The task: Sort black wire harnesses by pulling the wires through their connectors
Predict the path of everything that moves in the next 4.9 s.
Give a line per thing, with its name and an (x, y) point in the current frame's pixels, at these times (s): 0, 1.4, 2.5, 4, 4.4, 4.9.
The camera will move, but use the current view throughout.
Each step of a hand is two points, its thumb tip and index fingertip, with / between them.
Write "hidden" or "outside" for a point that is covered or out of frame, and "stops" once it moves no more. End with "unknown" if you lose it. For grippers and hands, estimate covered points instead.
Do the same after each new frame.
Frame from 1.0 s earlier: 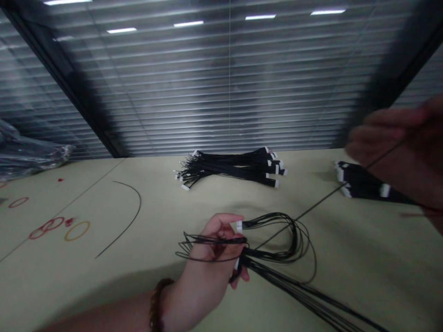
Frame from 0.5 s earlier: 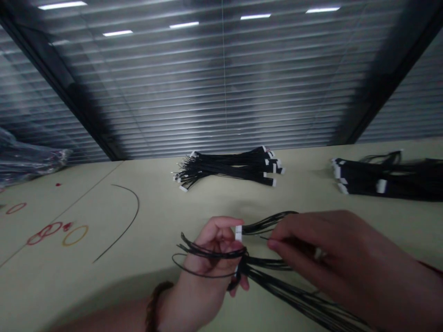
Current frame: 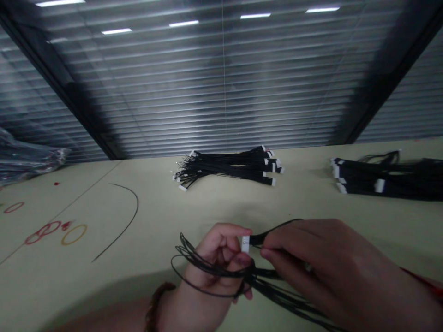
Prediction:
black wire harness with white connectors: (251, 268) (243, 254) (244, 254) (249, 269) (249, 269) (253, 267)
left hand: (249, 252)/(250, 239) (246, 239)/(237, 224) (245, 240)/(237, 223) (245, 250)/(245, 234) (246, 251)/(247, 235) (259, 251)/(252, 242)
right hand: (271, 249)/(268, 261) (267, 264)/(270, 286) (328, 175)/(313, 199) (258, 262)/(269, 264) (270, 256)/(273, 272) (266, 250)/(266, 265)

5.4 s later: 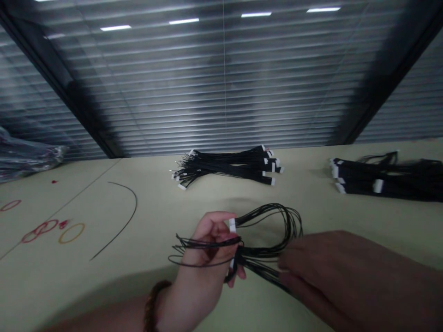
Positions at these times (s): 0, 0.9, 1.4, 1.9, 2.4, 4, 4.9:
black wire harness with white connectors: (242, 251) (244, 252) (242, 250) (244, 253) (248, 266) (240, 249) (241, 249)
left hand: (242, 234)/(234, 223) (246, 238)/(239, 229) (242, 233)/(234, 225) (244, 240)/(235, 226) (246, 252)/(243, 232) (240, 234)/(231, 222) (241, 233)/(231, 223)

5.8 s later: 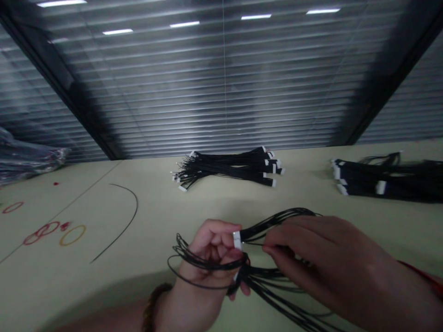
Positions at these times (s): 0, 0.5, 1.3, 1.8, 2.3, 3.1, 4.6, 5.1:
black wire harness with white connectors: (246, 267) (247, 272) (246, 262) (243, 254) (242, 254) (246, 270) (241, 254) (238, 249)
left hand: (249, 259)/(240, 235) (249, 263)/(242, 240) (246, 249)/(240, 235) (241, 236)/(234, 227) (243, 240)/(235, 230) (253, 260)/(242, 236) (241, 240)/(231, 227) (238, 234)/(230, 223)
right hand: (275, 249)/(270, 256) (276, 256)/(266, 260) (261, 274)/(257, 287) (316, 197)/(315, 211) unknown

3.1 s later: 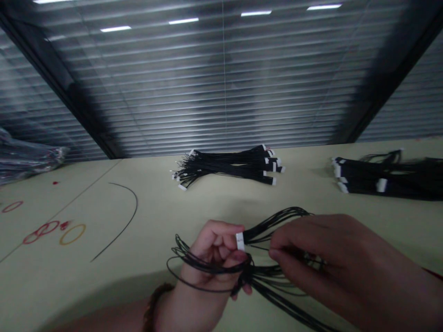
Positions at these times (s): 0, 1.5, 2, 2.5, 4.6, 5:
black wire harness with white connectors: (248, 267) (242, 252) (240, 247) (241, 251) (237, 254) (241, 260)
left hand: (255, 258)/(243, 234) (242, 238)/(233, 224) (239, 232)/(231, 221) (242, 239)/(231, 221) (236, 239)/(228, 225) (239, 246)/(231, 231)
right hand: (283, 249)/(276, 262) (257, 263)/(260, 283) unknown

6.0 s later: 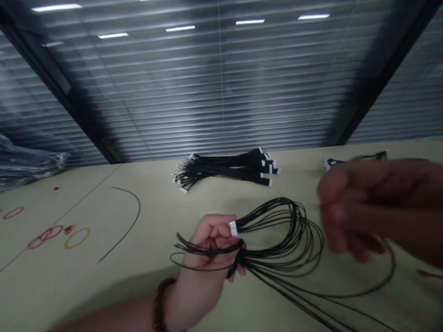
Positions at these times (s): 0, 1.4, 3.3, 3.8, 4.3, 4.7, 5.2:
black wire harness with white connectors: (244, 253) (241, 244) (243, 249) (246, 258) (247, 259) (242, 247) (245, 251)
left hand: (245, 242)/(235, 225) (241, 230)/(233, 221) (244, 239)/(235, 222) (243, 248)/(236, 227) (244, 248)/(240, 231) (243, 233)/(233, 226) (246, 240)/(238, 228)
right hand: (298, 224)/(309, 238) (304, 253)/(303, 261) (288, 229)/(294, 236) (268, 248)/(262, 250) (266, 253)/(256, 255) (265, 244)/(264, 253) (262, 263)/(257, 276)

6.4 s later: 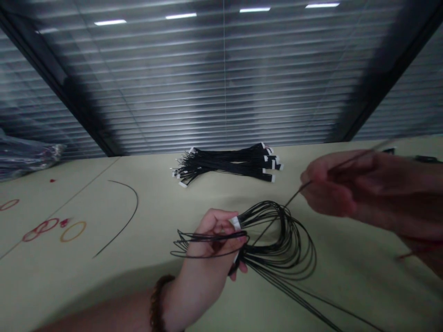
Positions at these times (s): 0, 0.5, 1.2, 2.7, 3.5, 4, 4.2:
black wire harness with white connectors: (247, 249) (247, 253) (248, 260) (240, 240) (244, 247) (246, 250) (248, 258)
left hand: (248, 236)/(236, 223) (247, 244)/(236, 226) (245, 248)/(239, 229) (239, 225)/(229, 215) (243, 231)/(231, 219) (247, 238)/(234, 222) (248, 248)/(237, 228)
right hand: (336, 168)/(313, 206) (292, 229)/(298, 242) (281, 247)/(275, 256) (329, 286)/(342, 302) (359, 196)/(333, 232) (313, 231)/(310, 231) (290, 252)/(275, 254)

